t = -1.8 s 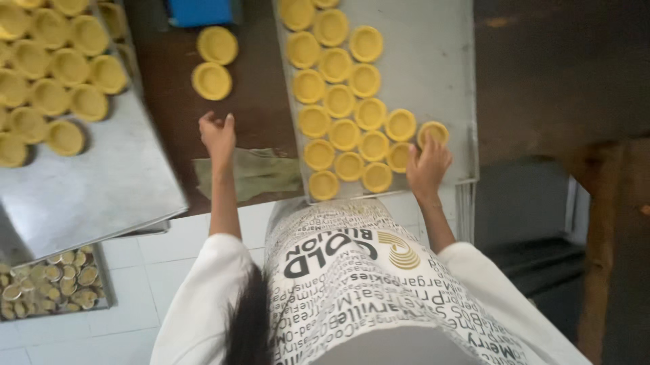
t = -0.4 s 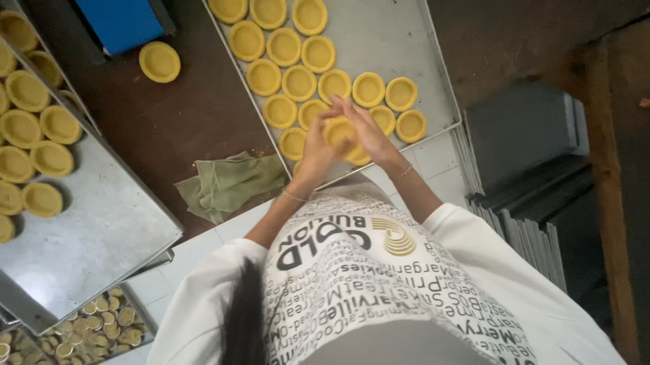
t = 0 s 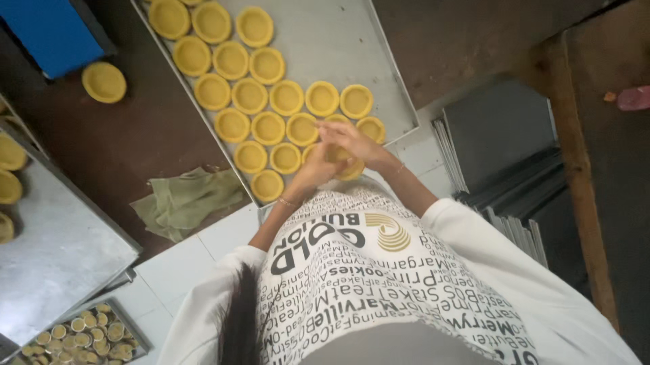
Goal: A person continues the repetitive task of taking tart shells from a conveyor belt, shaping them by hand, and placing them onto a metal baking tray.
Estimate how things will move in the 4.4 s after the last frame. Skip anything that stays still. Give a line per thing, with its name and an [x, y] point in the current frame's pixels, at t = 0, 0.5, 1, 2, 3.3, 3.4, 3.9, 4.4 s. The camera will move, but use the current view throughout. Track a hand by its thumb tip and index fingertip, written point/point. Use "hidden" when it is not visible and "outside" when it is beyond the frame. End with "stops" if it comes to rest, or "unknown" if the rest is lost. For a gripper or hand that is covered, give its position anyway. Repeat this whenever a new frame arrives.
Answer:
yellow tart shell: [343, 158] [388, 111] [382, 112] stops
yellow tart shell: [104, 82] [104, 82] [104, 82] [205, 190] [332, 168] [314, 153] [309, 105] [287, 79]
left hand: [353, 169]/[350, 146] [294, 133]/[283, 119] [200, 160]/[190, 153] [204, 174]/[213, 158] [346, 170]/[333, 141] [327, 152]/[310, 135] [201, 176]/[192, 164] [116, 202]/[119, 192]
right hand: [322, 137]/[315, 128] [407, 80]/[392, 90] [381, 94]/[376, 90] [132, 204]/[121, 176] [331, 136]/[298, 139] [335, 134]/[307, 128] [299, 86]/[290, 93] [263, 100]/[272, 91]

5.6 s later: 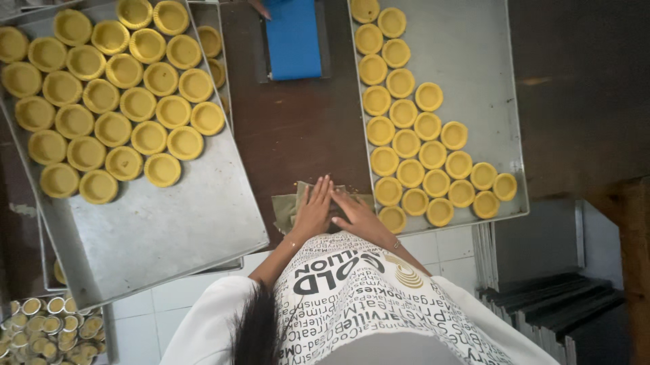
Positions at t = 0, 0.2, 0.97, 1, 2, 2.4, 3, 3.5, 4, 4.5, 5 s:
yellow tart shell: hidden hidden hidden hidden [286, 34] [294, 82] [431, 174] [412, 189] [353, 175] [356, 177] [426, 198]
left hand: [335, 223]/[333, 189] [333, 221]/[339, 199] [333, 208]/[336, 206] [333, 207]/[336, 205] [287, 45]/[277, 83] [293, 69]/[280, 79] [434, 188]/[425, 160] [428, 193]/[416, 167] [365, 178]/[343, 156] [368, 186]/[352, 162] [444, 206]/[430, 176]
right hand: [332, 226]/[329, 198] [344, 223]/[338, 202] [377, 206]/[369, 192] [377, 204]/[369, 190] [387, 188]/[384, 174] [394, 188]/[391, 175] [482, 173]/[434, 134] [438, 147]/[395, 138] [377, 145]/[341, 145] [380, 148]/[348, 146] [440, 177]/[423, 172]

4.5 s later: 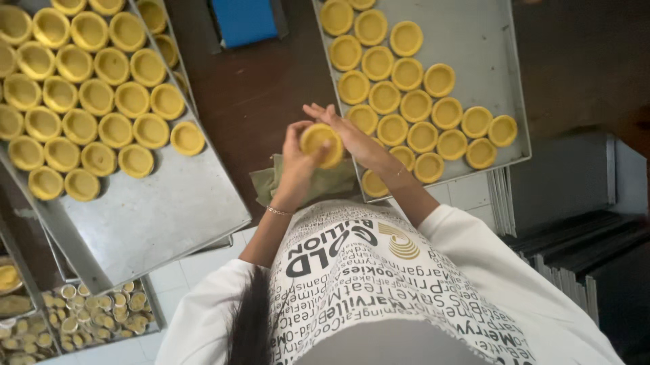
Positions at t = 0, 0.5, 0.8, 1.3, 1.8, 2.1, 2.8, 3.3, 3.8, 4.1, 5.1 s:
yellow tart shell: [321, 145] [406, 157] [488, 98] [471, 84] [470, 93] stops
yellow tart shell: hidden outside outside outside [260, 63] [293, 95] [436, 130] [505, 133] [491, 165] [515, 98] [498, 100]
yellow tart shell: hidden hidden hidden hidden hidden hidden hidden outside outside outside [255, 71]
left hand: [333, 154]/[314, 129] [423, 164]/[406, 133] [421, 148]/[416, 132] [355, 147]/[348, 136] [251, 62]/[225, 64] [298, 98]/[281, 87] [428, 139]/[409, 118] [478, 142]/[461, 121] [481, 170]/[477, 140] [427, 135]/[415, 123] [267, 73]/[242, 60]
right hand: [333, 112]/[305, 113] [419, 132]/[402, 129] [519, 77]/[509, 78] [453, 113]/[461, 95] [387, 155]/[395, 137] [341, 166]/[336, 150] [454, 105]/[422, 92] [521, 107]/[483, 101] [490, 133]/[463, 138] [545, 71]/[526, 75] [361, 158]/[356, 154]

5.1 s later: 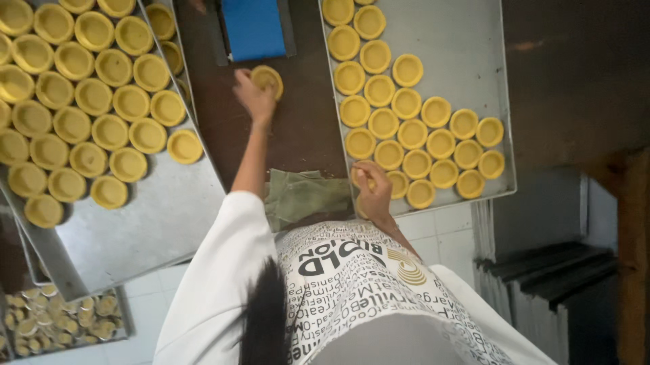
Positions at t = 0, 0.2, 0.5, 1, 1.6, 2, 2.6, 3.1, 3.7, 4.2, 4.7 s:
yellow tart shell: [266, 83] [299, 116] [372, 169] [470, 168] [488, 143] [467, 151] [449, 74] [435, 82] stops
yellow tart shell: hidden hidden hidden hidden [428, 31] [428, 31] [428, 31] [267, 91] [410, 160] [474, 191] [494, 88]
left hand: [272, 82]/[248, 67] [310, 115]/[298, 107] [371, 183]/[377, 156] [447, 176]/[445, 154] [472, 151]/[459, 130] [442, 154]/[421, 138] [287, 153]/[270, 147] [274, 96]/[253, 83] [387, 162]/[378, 141] [451, 191]/[440, 168] [366, 184]/[354, 175]
right hand: [359, 175]/[354, 171] [315, 179]/[309, 168] [380, 141]/[367, 100] [475, 128]/[438, 109] [470, 145]/[469, 119] [453, 125]/[440, 127] [426, 85]/[435, 70] [350, 171]/[362, 148] [380, 159]/[391, 129] [426, 163]/[415, 152] [493, 61]/[486, 74]

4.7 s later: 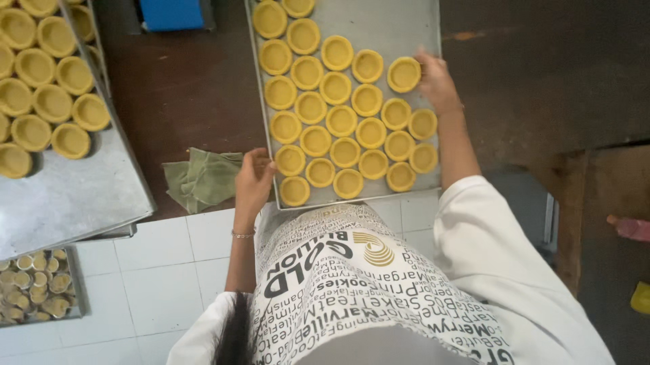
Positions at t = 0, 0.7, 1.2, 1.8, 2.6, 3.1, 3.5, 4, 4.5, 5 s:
yellow tart shell: [404, 74] [371, 82] [371, 82] [394, 86] [398, 86] [396, 86] [387, 86] stops
left hand: [275, 168]/[267, 158] [210, 141]/[207, 128] [236, 208]/[242, 156] [245, 207]/[246, 155] [256, 208]/[251, 151] [248, 210]/[247, 150] [244, 211]/[243, 154] [233, 211]/[236, 163] [239, 201]/[235, 167] [237, 188]/[232, 174]
right hand: [416, 49]/[409, 61] [325, 128]/[342, 116] [274, 134]/[279, 134] [409, 91]/[411, 73] [399, 78]/[412, 83] [398, 77]/[413, 93] [360, 97]/[379, 87] [254, 141]/[261, 125] [219, 182]/[219, 162] [225, 205]/[216, 170]

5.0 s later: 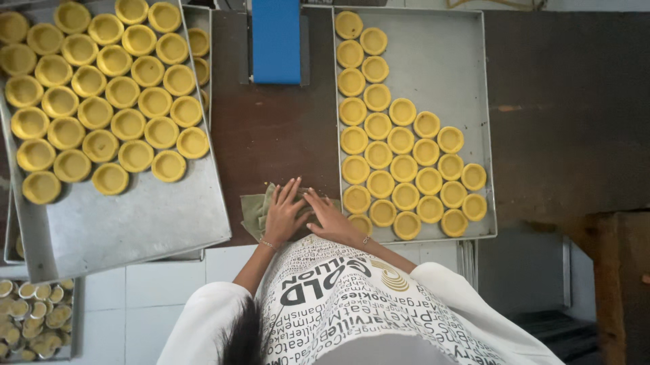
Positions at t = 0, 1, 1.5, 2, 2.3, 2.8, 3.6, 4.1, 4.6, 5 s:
yellow tart shell: hidden hidden hidden hidden hidden hidden [218, 15] [218, 15] [317, 78] outside
left hand: [313, 218]/[310, 205] [302, 218]/[302, 219] [294, 220]/[298, 209] [293, 211]/[296, 205] [294, 209]/[296, 204] [294, 212]/[296, 207] [292, 211]/[295, 206] [273, 78]/[274, 86] [321, 130]/[319, 123] [384, 156]/[376, 136]
right hand: [308, 233]/[303, 199] [304, 242]/[301, 214] [290, 228]/[299, 210] [282, 220]/[296, 206] [282, 222]/[296, 205] [283, 231]/[295, 205] [289, 235]/[298, 207] [292, 231]/[296, 209] [305, 186]/[316, 151] [355, 164]/[390, 124]

